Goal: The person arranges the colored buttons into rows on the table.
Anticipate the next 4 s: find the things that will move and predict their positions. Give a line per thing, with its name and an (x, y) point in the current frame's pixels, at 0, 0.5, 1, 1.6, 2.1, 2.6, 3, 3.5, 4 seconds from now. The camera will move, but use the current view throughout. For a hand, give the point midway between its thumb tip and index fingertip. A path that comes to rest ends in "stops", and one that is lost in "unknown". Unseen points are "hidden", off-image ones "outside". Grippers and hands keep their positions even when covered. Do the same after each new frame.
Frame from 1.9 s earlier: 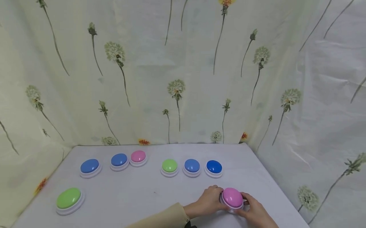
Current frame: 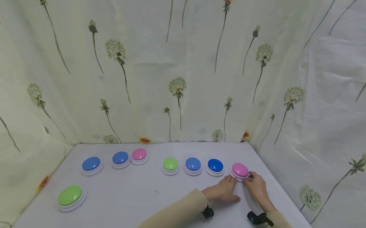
left hand: (244, 185) (242, 187) (226, 198) (186, 222) outside (99, 207) (72, 184) (70, 193) (76, 193)
right hand: (252, 174) (250, 175) (228, 178) (189, 196) (161, 210) (122, 209) (105, 198) (94, 194) (90, 192)

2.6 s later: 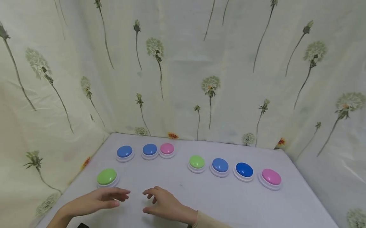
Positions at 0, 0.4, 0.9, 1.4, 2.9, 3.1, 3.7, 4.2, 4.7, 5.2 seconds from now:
green button with white base: (107, 177) (107, 177) (107, 177) (108, 178) (127, 181) (136, 182) (163, 190) (184, 193) (194, 187) (196, 185)
left hand: (133, 193) (111, 169) (108, 177) (112, 177) (132, 179) (141, 180) (166, 188) (187, 191) (198, 186) (199, 185)
right hand: (152, 198) (136, 185) (127, 181) (124, 178) (142, 180) (151, 182) (177, 190) (196, 193) (206, 188) (208, 185)

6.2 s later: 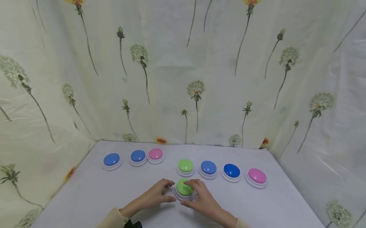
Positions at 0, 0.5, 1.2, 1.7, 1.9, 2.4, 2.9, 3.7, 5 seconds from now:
light blue button with white base: (112, 160) (112, 160) (112, 160) (112, 160) (112, 160) (112, 160) (111, 160) (112, 172) (126, 187)
left hand: (182, 187) (171, 200) (147, 197) (121, 184) (115, 178) (117, 163) (121, 160) (120, 172) (132, 185)
right hand: (190, 189) (175, 198) (154, 204) (140, 180) (137, 176) (132, 169) (129, 169) (128, 172) (139, 186)

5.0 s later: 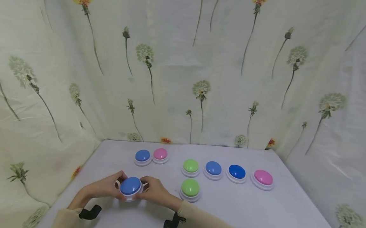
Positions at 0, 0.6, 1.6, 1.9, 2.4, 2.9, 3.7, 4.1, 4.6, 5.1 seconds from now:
light blue button with white base: (131, 187) (162, 192) (212, 206) (217, 205) (221, 200) (220, 195) (218, 191) stops
left hand: (137, 185) (165, 191) (214, 207) (220, 206) (225, 202) (222, 195) (219, 188) (220, 194) (213, 224) (184, 222)
right hand: (144, 186) (175, 191) (221, 206) (228, 205) (232, 200) (231, 194) (228, 190) (225, 188) (210, 203) (191, 215)

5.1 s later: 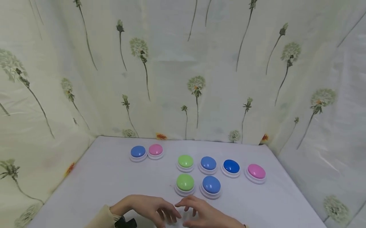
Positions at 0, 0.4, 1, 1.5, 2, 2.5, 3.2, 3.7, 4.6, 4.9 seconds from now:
light blue button with white base: (138, 152) (138, 152) (138, 152) (138, 152) (138, 152) (137, 152) (137, 156) (136, 156) (140, 161) (148, 167)
left hand: (180, 216) (166, 203) (150, 179) (138, 160) (138, 156) (142, 155) (142, 157) (141, 158) (145, 162) (154, 169)
right hand: (187, 210) (173, 203) (148, 181) (145, 167) (148, 159) (148, 158) (150, 158) (149, 158) (153, 161) (162, 167)

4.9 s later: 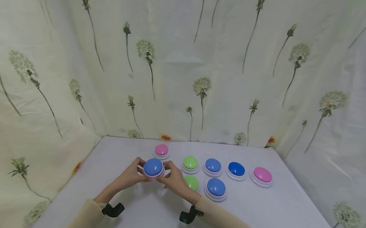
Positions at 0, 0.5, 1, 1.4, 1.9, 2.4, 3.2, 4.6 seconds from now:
light blue button with white base: (153, 168) (179, 186) (206, 208) (226, 221) (243, 221) (246, 221) (245, 208) (241, 192)
left hand: (158, 170) (182, 188) (210, 209) (228, 223) (244, 222) (247, 221) (244, 223) (243, 227)
right hand: (166, 168) (192, 187) (218, 207) (238, 222) (256, 224) (259, 224) (257, 212) (252, 194)

